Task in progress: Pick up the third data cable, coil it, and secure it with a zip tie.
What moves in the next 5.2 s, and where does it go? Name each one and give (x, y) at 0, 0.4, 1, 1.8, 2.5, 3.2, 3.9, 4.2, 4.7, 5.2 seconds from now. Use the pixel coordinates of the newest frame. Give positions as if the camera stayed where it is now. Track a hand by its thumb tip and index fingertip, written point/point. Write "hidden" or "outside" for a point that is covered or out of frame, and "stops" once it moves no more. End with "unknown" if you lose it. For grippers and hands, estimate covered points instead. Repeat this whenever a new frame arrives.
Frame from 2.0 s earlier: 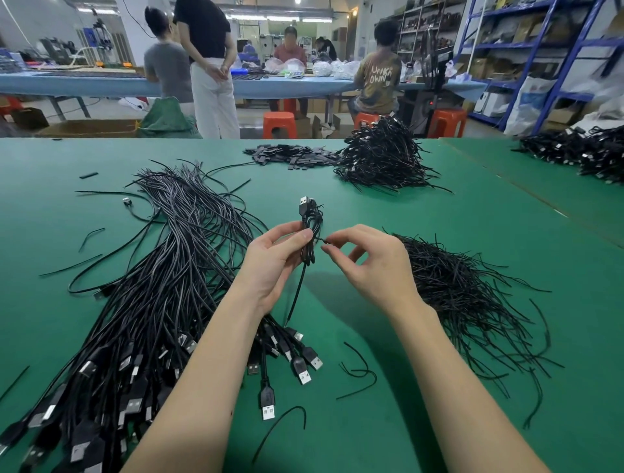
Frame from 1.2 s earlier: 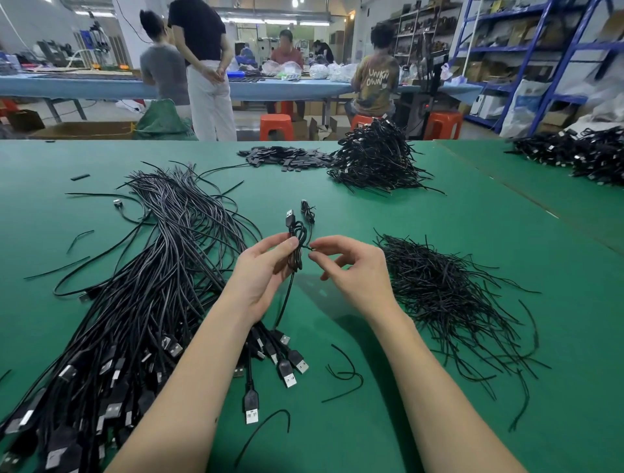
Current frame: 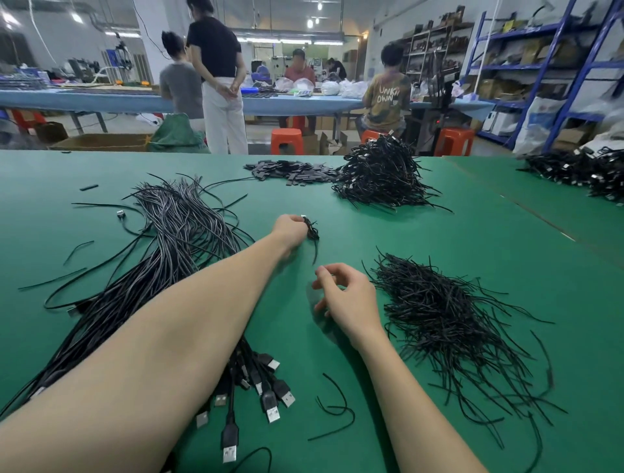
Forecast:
black USB data cable: hidden hidden hidden (290, 327) (305, 275) (326, 295) (303, 265) (310, 285) (299, 258) (298, 267)
left hand: (302, 227)/(307, 221) (313, 221)/(308, 220) (304, 263)/(310, 277) (307, 262)/(309, 291) (309, 228)/(314, 254) (312, 232)/(337, 251) (290, 229)/(328, 231) (315, 248)/(349, 269) (286, 227)/(325, 235) (299, 230)/(338, 247)
right hand: (321, 268)/(317, 276) (323, 271)/(318, 284) (300, 293)/(304, 305) (311, 332)/(299, 327) (313, 312)/(292, 316) (350, 287)/(340, 289) (333, 324)/(305, 303) (346, 289)/(352, 284) (321, 308)/(315, 307) (340, 295)/(345, 288)

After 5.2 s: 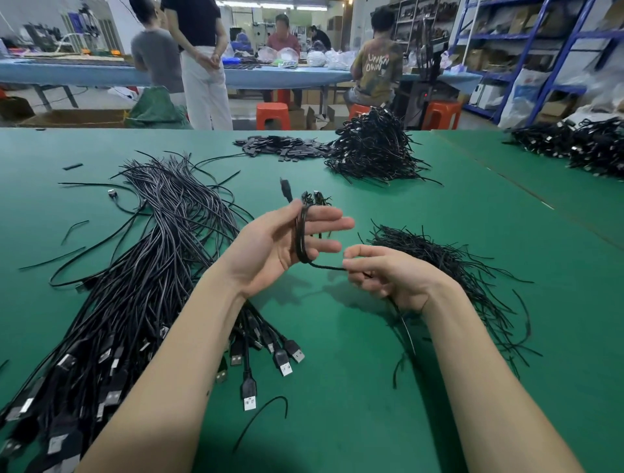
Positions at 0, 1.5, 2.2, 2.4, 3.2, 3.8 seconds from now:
black USB data cable: (302, 237) (299, 225) (303, 226) (318, 236) (329, 230) (344, 236)
left hand: (303, 201)/(342, 216) (290, 199)/(304, 193) (289, 198)/(303, 209) (304, 205)/(309, 221) (318, 237)/(321, 231) (339, 225)/(338, 232)
right hand: (341, 263)/(346, 256) (307, 235)/(318, 258) (309, 266)/(315, 272) (330, 219)/(318, 222) (337, 216)/(322, 220) (338, 215)/(339, 228)

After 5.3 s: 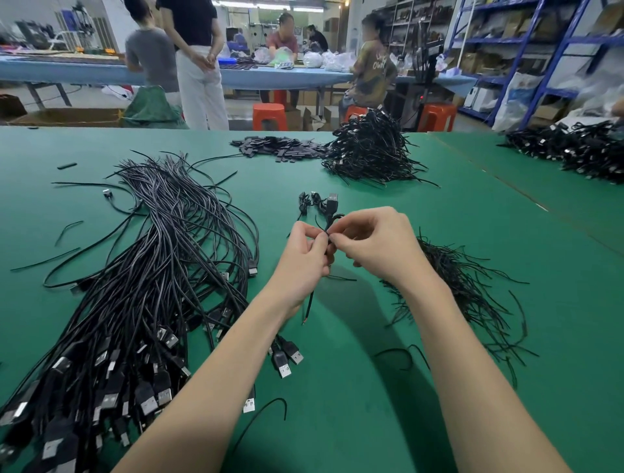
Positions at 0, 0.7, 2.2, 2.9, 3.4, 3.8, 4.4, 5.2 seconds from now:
black USB data cable: (329, 237) (322, 235) (317, 245) (325, 241) (321, 231) (312, 233) (307, 228) (301, 229)
left hand: (323, 234)/(322, 239) (314, 223)/(314, 234) (335, 242)/(335, 235) (323, 227)/(323, 233) (327, 234)/(325, 223) (318, 230)/(321, 223) (312, 225)/(314, 219) (307, 226)/(306, 219)
right hand: (338, 234)/(329, 237) (335, 245)/(334, 233) (336, 237)/(340, 236) (333, 228)/(335, 229) (326, 236)/(327, 241) (321, 239)/(325, 228) (330, 231)/(336, 214) (318, 244)/(323, 230)

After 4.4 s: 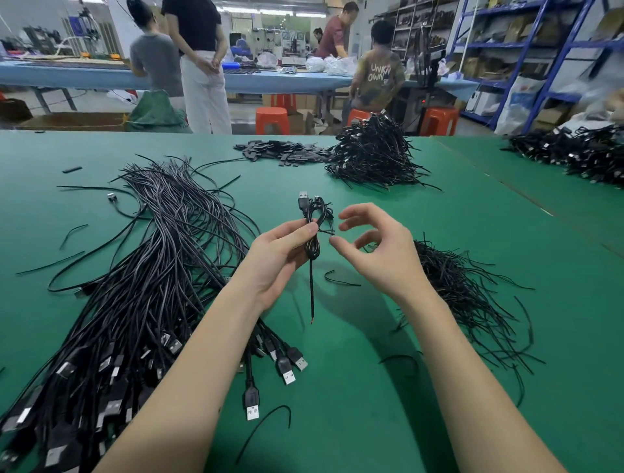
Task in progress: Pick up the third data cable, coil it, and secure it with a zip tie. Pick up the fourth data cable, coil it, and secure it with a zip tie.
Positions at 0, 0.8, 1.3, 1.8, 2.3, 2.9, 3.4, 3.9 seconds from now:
black USB data cable: (312, 233) (305, 234) (313, 235) (305, 237) (312, 235) (292, 219) (312, 210) (303, 215)
left hand: (317, 230)/(318, 224) (311, 231)/(311, 224) (318, 233)/(318, 224) (312, 235)/(312, 229) (316, 233)/(314, 222) (296, 225)/(292, 220) (318, 218)/(317, 204) (301, 252)/(314, 253)
right hand: (334, 236)/(341, 219) (323, 249)/(328, 235) (326, 236)/(329, 242) (326, 243)/(327, 234) (324, 247)/(325, 248) (326, 268)/(316, 265) (338, 269)/(341, 264) (339, 270)/(338, 267)

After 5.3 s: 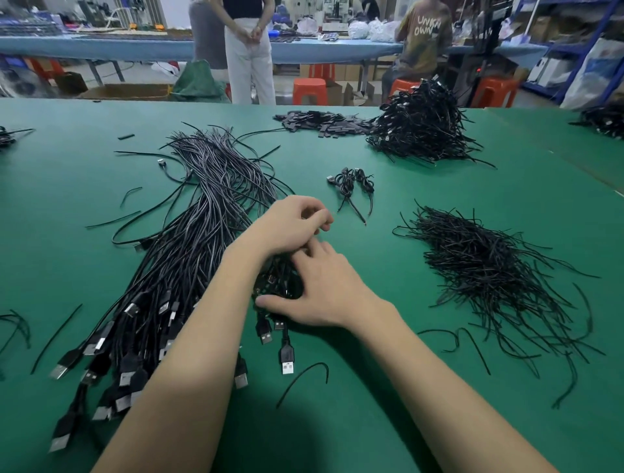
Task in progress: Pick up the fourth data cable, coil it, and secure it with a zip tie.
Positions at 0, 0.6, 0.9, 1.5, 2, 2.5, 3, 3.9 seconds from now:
black USB data cable: hidden hidden hidden (322, 229) (305, 225) (371, 206) (355, 209) (370, 234)
left hand: (327, 215)/(334, 225) (294, 196)/(298, 212) (293, 198)/(297, 214) (308, 226)/(317, 217) (293, 224)/(303, 220) (374, 219)/(365, 245) (339, 165)/(347, 171) (380, 200)/(405, 232)
right hand: (258, 299)/(280, 252) (226, 298)/(215, 260) (272, 282)/(247, 259) (328, 235)/(324, 216) (306, 229)/(307, 237) (381, 198)/(374, 192) (375, 192)/(353, 254) (418, 190)/(404, 184)

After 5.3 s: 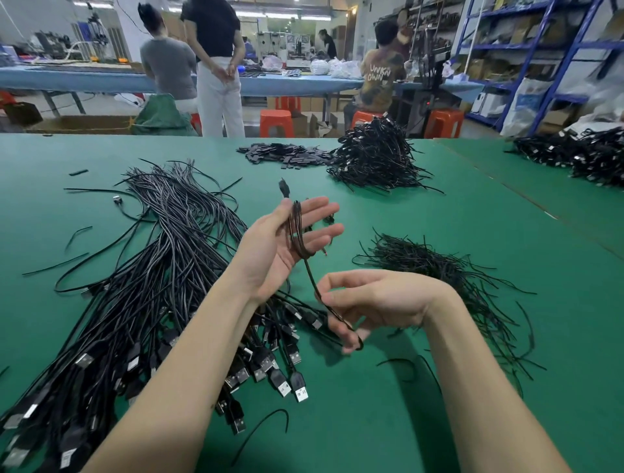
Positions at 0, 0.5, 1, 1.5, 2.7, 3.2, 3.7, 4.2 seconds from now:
black USB data cable: (297, 234) (323, 274) (301, 246) (317, 243) (341, 246) (327, 244) (326, 243) (332, 244)
thin black tie: hidden hidden hidden hidden hidden (385, 261) (378, 259) (368, 214)
left hand: (289, 200)/(327, 205) (341, 246)/(354, 275) (298, 215)/(329, 230) (300, 213)/(299, 230) (335, 248)/(339, 246) (318, 239)/(321, 247) (314, 239)/(318, 246) (322, 239)/(323, 248)
right hand: (318, 304)/(325, 309) (353, 240)/(350, 239) (312, 268)/(305, 271) (333, 246)/(326, 246) (331, 230)/(337, 232) (390, 263)/(386, 265) (383, 259)/(382, 260) (385, 212)/(389, 208)

